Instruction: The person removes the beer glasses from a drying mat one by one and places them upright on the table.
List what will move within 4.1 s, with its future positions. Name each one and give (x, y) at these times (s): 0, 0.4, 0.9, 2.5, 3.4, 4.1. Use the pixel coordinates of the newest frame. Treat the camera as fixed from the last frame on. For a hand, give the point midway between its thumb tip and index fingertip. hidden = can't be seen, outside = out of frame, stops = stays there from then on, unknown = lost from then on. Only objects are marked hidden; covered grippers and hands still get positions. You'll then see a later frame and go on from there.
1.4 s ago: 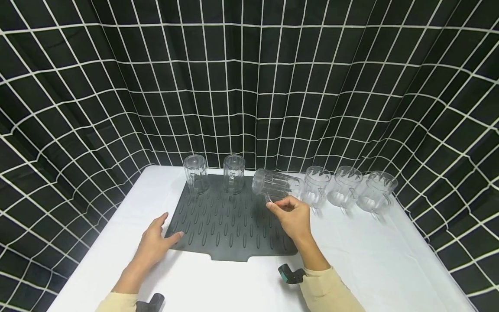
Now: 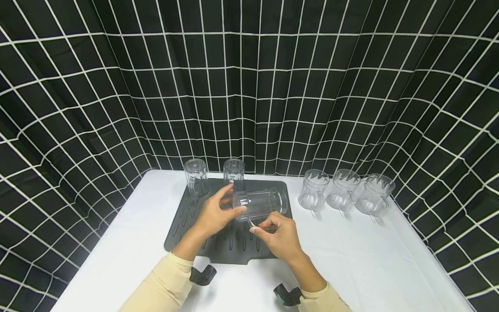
clear glass beer mug: (260, 205) (257, 207) (255, 211) (249, 199) (248, 202) (280, 203)
left hand: (244, 196) (245, 205) (245, 215) (246, 213) (250, 216) (216, 215)
right hand: (260, 231) (261, 235) (261, 236) (268, 207) (264, 218) (291, 221)

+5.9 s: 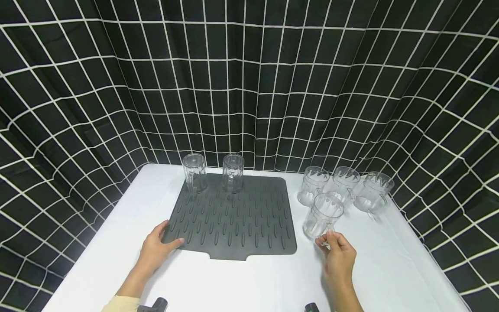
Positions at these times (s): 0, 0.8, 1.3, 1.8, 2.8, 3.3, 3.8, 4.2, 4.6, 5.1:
right hand: (331, 233) (330, 235) (331, 234) (330, 233) (359, 232) (339, 229) (306, 208) (290, 199) (276, 191) (263, 182)

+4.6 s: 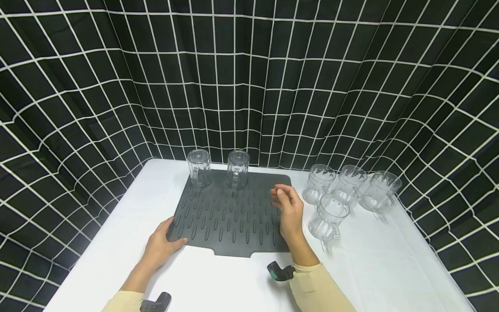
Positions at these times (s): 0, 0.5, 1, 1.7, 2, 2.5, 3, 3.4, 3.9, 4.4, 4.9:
clear glass beer mug: (238, 170) (238, 170) (238, 170) (238, 170) (238, 169) (238, 170) (239, 175) (250, 180) (259, 183) (270, 181) (269, 183)
right hand: (282, 189) (269, 180) (257, 177) (244, 175) (240, 176) (238, 178) (241, 179) (253, 184) (264, 192) (265, 196) (266, 201)

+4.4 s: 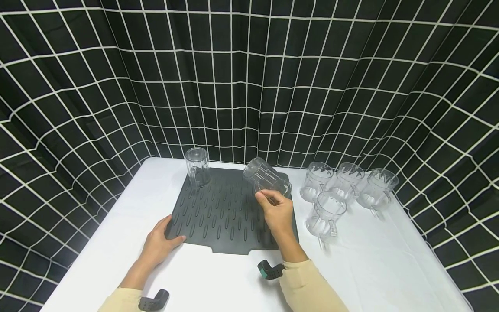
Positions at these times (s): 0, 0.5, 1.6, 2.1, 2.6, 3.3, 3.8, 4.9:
clear glass beer mug: (267, 179) (266, 182) (267, 187) (261, 193) (256, 195) (251, 194) (252, 190) (249, 190)
left hand: (181, 225) (181, 226) (211, 191) (237, 181) (242, 185) (239, 194) (238, 195) (245, 202)
right hand: (262, 194) (263, 199) (263, 208) (256, 216) (254, 219) (270, 205) stops

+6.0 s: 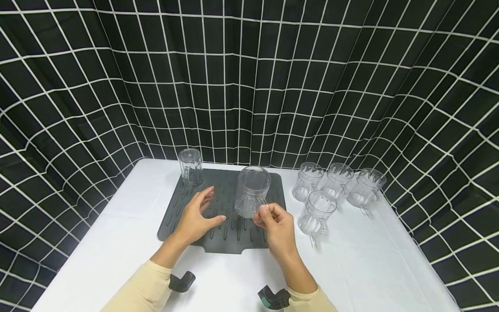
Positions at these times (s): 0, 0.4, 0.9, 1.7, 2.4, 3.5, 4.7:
clear glass beer mug: (252, 192) (260, 193) (280, 191) (324, 187) (358, 196) (353, 212) (352, 215)
left hand: (224, 203) (202, 206) (183, 210) (175, 221) (175, 227) (174, 227) unknown
right hand: (265, 211) (273, 214) (297, 218) (346, 216) (385, 223) (371, 231) (366, 233)

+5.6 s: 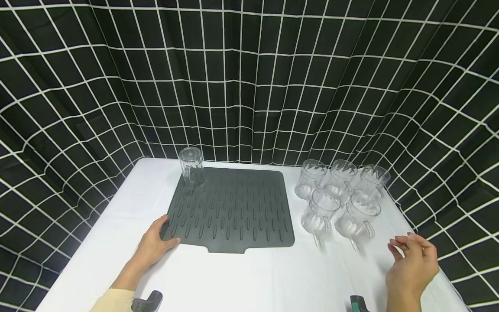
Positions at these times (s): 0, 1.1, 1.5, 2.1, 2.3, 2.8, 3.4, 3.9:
right hand: (415, 234) (350, 203) (305, 189) (269, 180) (257, 177) (227, 176) (211, 180) (203, 179)

